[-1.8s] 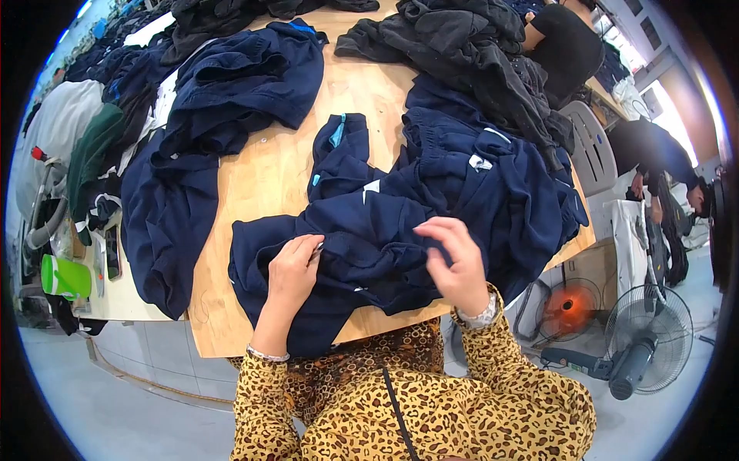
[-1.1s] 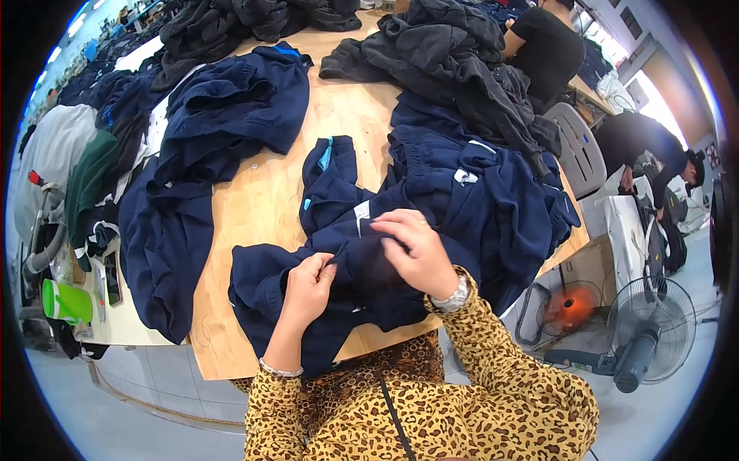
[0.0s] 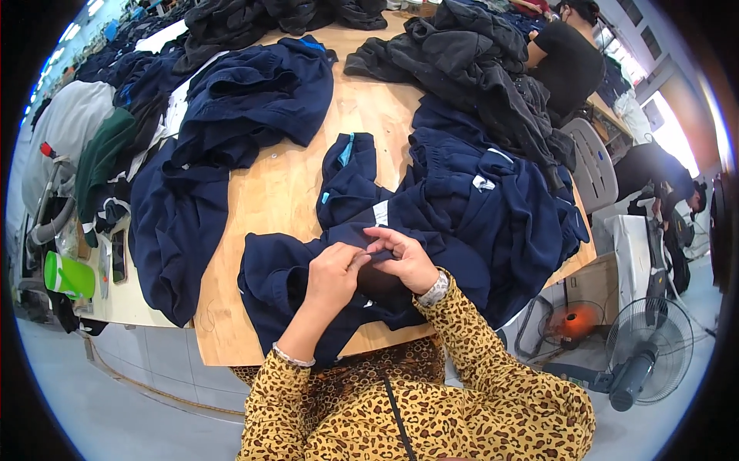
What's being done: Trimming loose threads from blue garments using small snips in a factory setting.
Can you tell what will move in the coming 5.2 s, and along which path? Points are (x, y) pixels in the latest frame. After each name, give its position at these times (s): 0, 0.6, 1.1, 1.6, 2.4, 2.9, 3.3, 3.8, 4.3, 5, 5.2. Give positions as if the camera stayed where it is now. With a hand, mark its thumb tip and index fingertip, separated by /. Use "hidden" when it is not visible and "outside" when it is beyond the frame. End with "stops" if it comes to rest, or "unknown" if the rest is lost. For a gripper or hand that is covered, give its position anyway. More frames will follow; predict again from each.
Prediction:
navy blue garment with white trim: (367, 271) (362, 272) (363, 262) (366, 265) (360, 254) (353, 259) (349, 268) (358, 272) (355, 280) (362, 286) (360, 266)
small metal thread snips: hidden hidden hidden (359, 247) hidden hidden (301, 293) hidden hidden (343, 264) (333, 256)
left hand: (365, 256)/(360, 249) (362, 242)/(356, 247) (357, 266)/(348, 249) (369, 254)/(366, 239) (365, 270)/(363, 264) (310, 303)/(309, 303) (325, 299)/(320, 274) (352, 251)/(355, 256) (360, 251)/(355, 246) (360, 271)/(359, 278) (350, 271)/(346, 250)
right hand: (377, 267)/(365, 232) (362, 259)/(359, 248) (371, 238)/(371, 236) (381, 230)/(379, 235) (380, 229)/(382, 235) (386, 232)/(385, 239) (381, 259)/(387, 260) (365, 271)/(371, 249) (356, 257)/(356, 249) (372, 265)/(370, 268) (374, 261)/(372, 265)

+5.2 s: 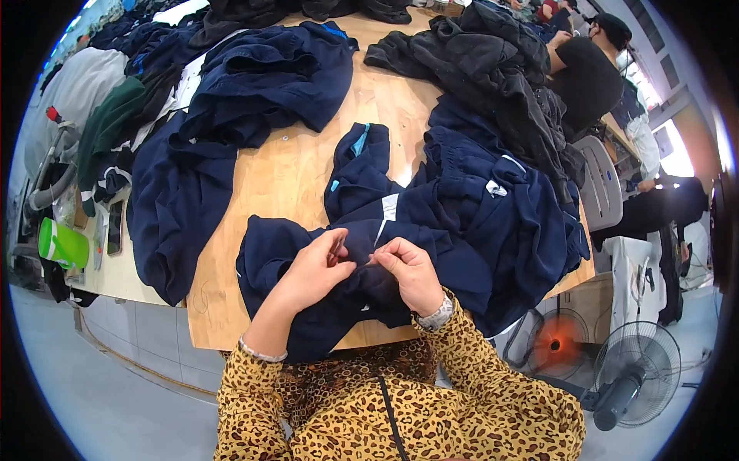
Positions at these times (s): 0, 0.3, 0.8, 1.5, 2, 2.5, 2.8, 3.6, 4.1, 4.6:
navy blue garment with white trim: (364, 259) (364, 253) (367, 255) (366, 256) (365, 255) (366, 249) (366, 252) (354, 269) (376, 269) (370, 272)
small metal thread snips: (337, 247) (346, 269) (356, 272) (356, 271) (355, 267) (352, 265) (359, 270) (272, 278) (346, 267) (319, 288)
left hand: (354, 263)/(350, 241) (353, 283)/(348, 252) (360, 282)/(352, 262) (359, 278)/(351, 260) (359, 276)/(350, 260) (358, 275)/(347, 257) (364, 279)/(353, 260) (297, 266)/(294, 257) (366, 272)/(358, 258) (332, 278)/(338, 278)
right hand: (379, 255)/(377, 259) (377, 254)/(376, 257) (374, 256)/(373, 258) (375, 252)/(375, 255) (376, 250)/(375, 253) (380, 246)/(378, 250) (378, 248)/(379, 250) (426, 369)/(432, 366) (439, 315)/(428, 326) (425, 330)/(426, 334)

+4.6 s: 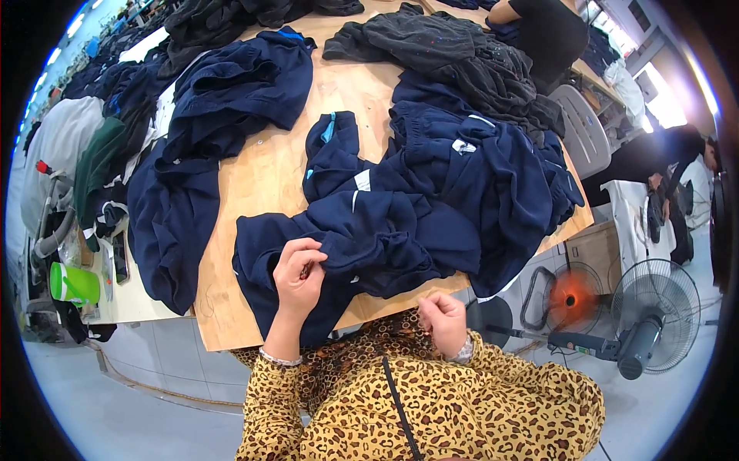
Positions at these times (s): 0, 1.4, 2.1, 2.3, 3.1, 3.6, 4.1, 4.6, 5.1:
small metal thread snips: (306, 270) (291, 275) (308, 294) (311, 288) (322, 265) (329, 252) (334, 258) (339, 266) (334, 262)
left hand: (318, 259)/(322, 257) (314, 283)/(302, 270) (324, 290)/(313, 278) (341, 265)/(336, 252) (339, 233)/(335, 235) (335, 261)/(332, 269) (340, 261)/(334, 264) (344, 277)/(329, 258) (337, 272)/(323, 254)
right hand: (419, 297)/(420, 301) (404, 219)/(400, 206) (371, 243)/(361, 232) (371, 244)/(362, 232) (357, 248)/(349, 236) (355, 264)/(351, 257) (354, 260)/(355, 260) (361, 247)/(360, 250) (367, 250)/(368, 251)

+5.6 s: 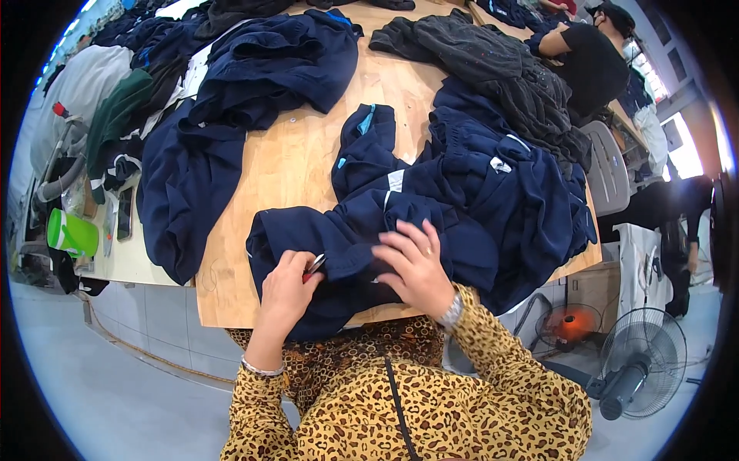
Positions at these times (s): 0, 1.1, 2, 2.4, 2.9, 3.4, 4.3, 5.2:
navy blue garment with white trim: (360, 248) (371, 240) (372, 229) (377, 239) (394, 229) (380, 224) (388, 225) (382, 235)
small metal thread snips: (314, 265) (326, 212) (269, 257) (279, 266) (338, 252) (335, 256) (376, 252) (259, 253)
left hand: (321, 273)/(311, 262) (352, 220)/(354, 220) (255, 220)/(257, 230) (278, 239)/(282, 247) (362, 232)/(344, 239) (358, 238)/(341, 245) (375, 265)/(369, 251) (290, 252)/(278, 233)
right hand: (387, 276)/(384, 262) (402, 208)/(406, 200) (450, 245)/(466, 241) (426, 251)/(430, 237) (419, 266)/(428, 242) (385, 244)/(388, 240) (401, 233)/(395, 235) (394, 331)/(393, 334)

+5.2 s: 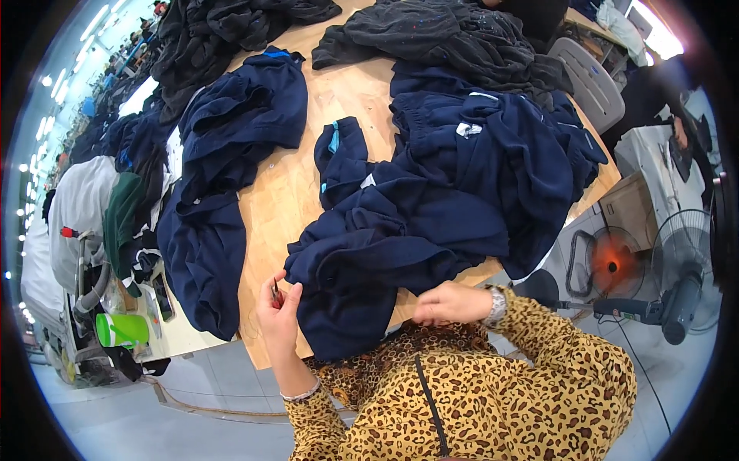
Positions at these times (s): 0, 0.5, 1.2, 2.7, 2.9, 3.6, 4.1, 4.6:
navy blue garment with white trim: (381, 242) (376, 240) (374, 251) (359, 249) (366, 247) (381, 239) stops
small metal thread snips: (277, 296) hidden hidden (428, 356) (409, 324) (352, 227) (378, 265) (381, 261)
left hand: (303, 286)/(289, 273) (323, 283)/(319, 279) (329, 285)/(322, 286) (423, 346)/(424, 340) (366, 275)/(352, 264) (367, 238)/(351, 227) (377, 277)/(369, 262) (380, 274)/(375, 258)
right hand: (421, 327)/(424, 329) (442, 230)/(416, 235) (447, 238)/(419, 237) (379, 265)/(377, 261) (400, 250)/(393, 254) (406, 236)/(402, 238) (408, 226)/(402, 230) (411, 235)/(404, 239)

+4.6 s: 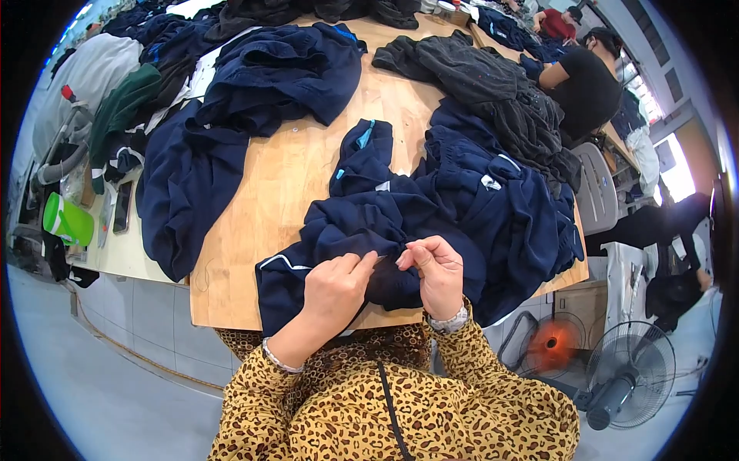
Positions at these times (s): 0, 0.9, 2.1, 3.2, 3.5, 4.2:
navy blue garment with white trim: (381, 240) (390, 246) (378, 246) (368, 254) (368, 253) (359, 253)
small metal thread snips: (376, 260) (367, 275) (312, 274) (311, 314) (311, 325) (228, 300)
left hand: (369, 273)/(372, 255) (373, 273)/(373, 261) (341, 299)/(342, 281) (288, 315)/(313, 278) (286, 296)/(307, 277) (237, 276)/(227, 278)
right hand: (418, 248)/(409, 249) (420, 303)/(426, 288) (451, 268)/(432, 269) (413, 293)/(392, 283) (398, 311)/(378, 302) (434, 263)/(422, 258)

